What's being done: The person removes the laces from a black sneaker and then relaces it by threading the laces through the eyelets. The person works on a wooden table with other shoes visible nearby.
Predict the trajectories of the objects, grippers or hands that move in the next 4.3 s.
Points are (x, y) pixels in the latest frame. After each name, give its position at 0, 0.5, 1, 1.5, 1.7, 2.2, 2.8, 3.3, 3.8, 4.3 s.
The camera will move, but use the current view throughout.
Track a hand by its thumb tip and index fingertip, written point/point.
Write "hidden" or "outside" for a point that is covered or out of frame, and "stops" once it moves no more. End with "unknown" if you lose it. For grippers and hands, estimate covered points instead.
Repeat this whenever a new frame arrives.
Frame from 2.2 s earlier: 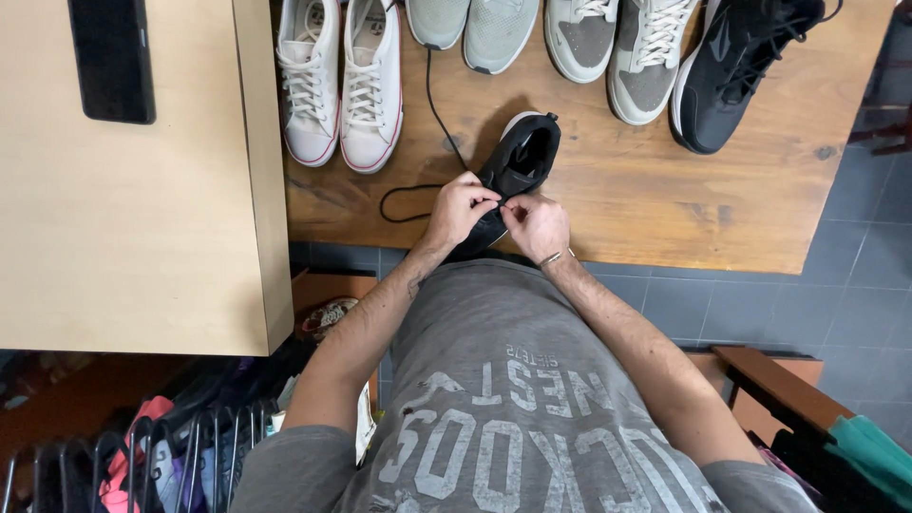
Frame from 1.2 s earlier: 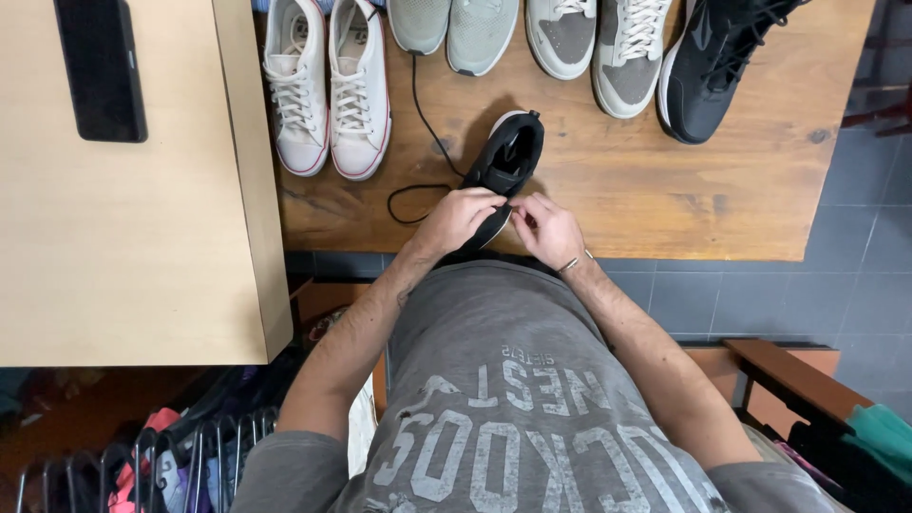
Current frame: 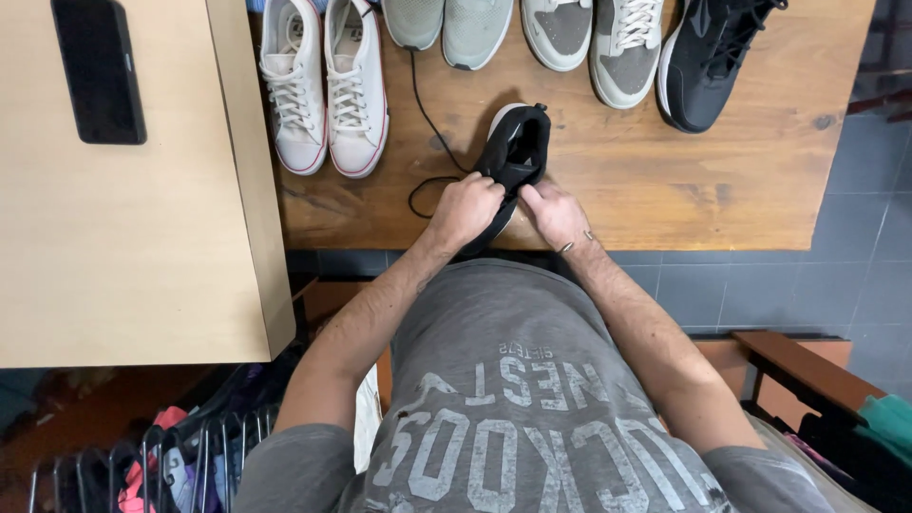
left hand: (505, 197)/(495, 201) (519, 201)/(517, 207) (506, 190)/(501, 201) (506, 188)/(509, 192) (509, 189)/(505, 196) (505, 194)/(502, 195) (512, 189)/(507, 198) (511, 195)/(508, 202) (509, 195)/(516, 187) (498, 232)/(458, 205)
right hand: (523, 200)/(526, 195) (536, 204)/(545, 205) (524, 209)/(515, 188) (518, 199)/(522, 189) (518, 201)/(519, 190) (518, 199)/(521, 191) (528, 194)/(526, 196) (525, 193)/(523, 195) (518, 197)/(520, 190) (563, 211)/(559, 216)

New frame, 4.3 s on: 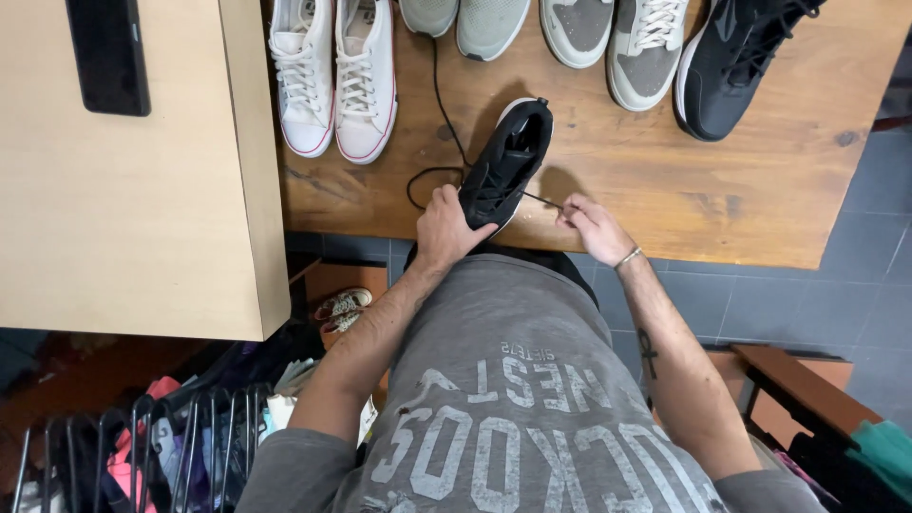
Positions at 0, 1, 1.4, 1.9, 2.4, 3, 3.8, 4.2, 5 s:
black shoelace: (465, 164) (511, 193) (531, 205) (484, 185) (481, 175) (480, 169) (443, 155) (436, 157) (420, 163)
left hand: (495, 229)/(456, 198) (490, 223)/(450, 215) (488, 194)/(452, 185) (489, 159)/(489, 155) (480, 149)/(483, 143) (487, 153)/(489, 145) outside unknown

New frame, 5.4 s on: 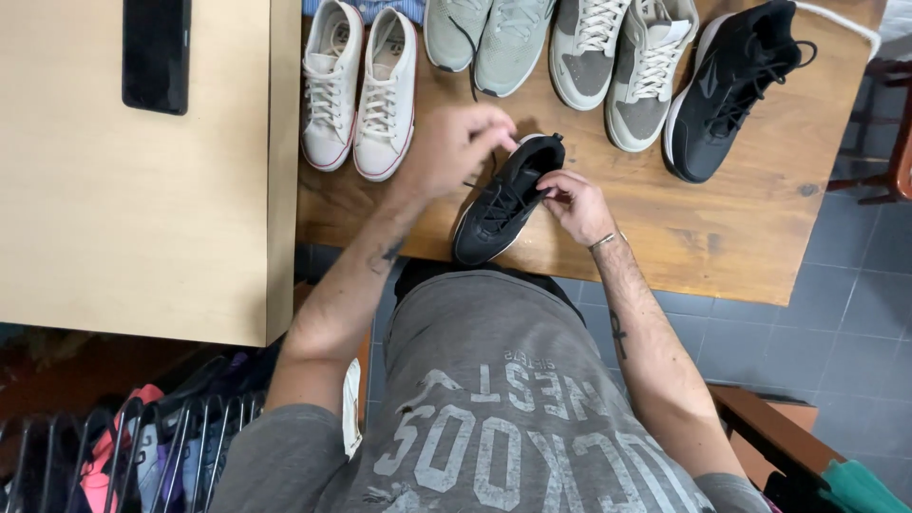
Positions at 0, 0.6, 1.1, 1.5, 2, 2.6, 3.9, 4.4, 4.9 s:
black sneaker with white sole: (509, 198) (523, 192) (527, 188) (528, 189) (526, 187) (518, 199) (503, 197) stops
black shoelace: (484, 180) (492, 166) (492, 170) (492, 170) (493, 169) (540, 202) (497, 197) stops
left hand: (505, 135)/(513, 138) (524, 189)/(526, 197) (532, 198)/(533, 204) (530, 199)/(528, 207) (531, 199)/(532, 207) (524, 178)/(527, 179) (506, 174)/(506, 160) stops
right hand: (543, 203)/(538, 189) (541, 203)/(540, 192) (542, 205)/(551, 207) (543, 206)/(552, 206) (548, 205)/(555, 192) (570, 212)/(573, 211) (517, 191)/(516, 182) (512, 180)/(510, 178) (509, 181)/(507, 179)

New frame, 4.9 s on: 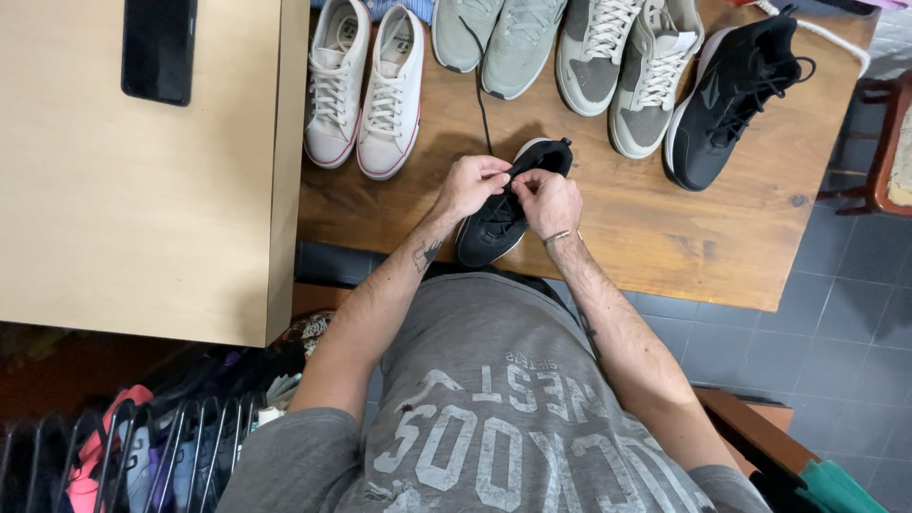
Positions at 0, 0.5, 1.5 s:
right hand: (518, 185)/(516, 183) (517, 183)/(517, 178) (525, 183)/(530, 165)

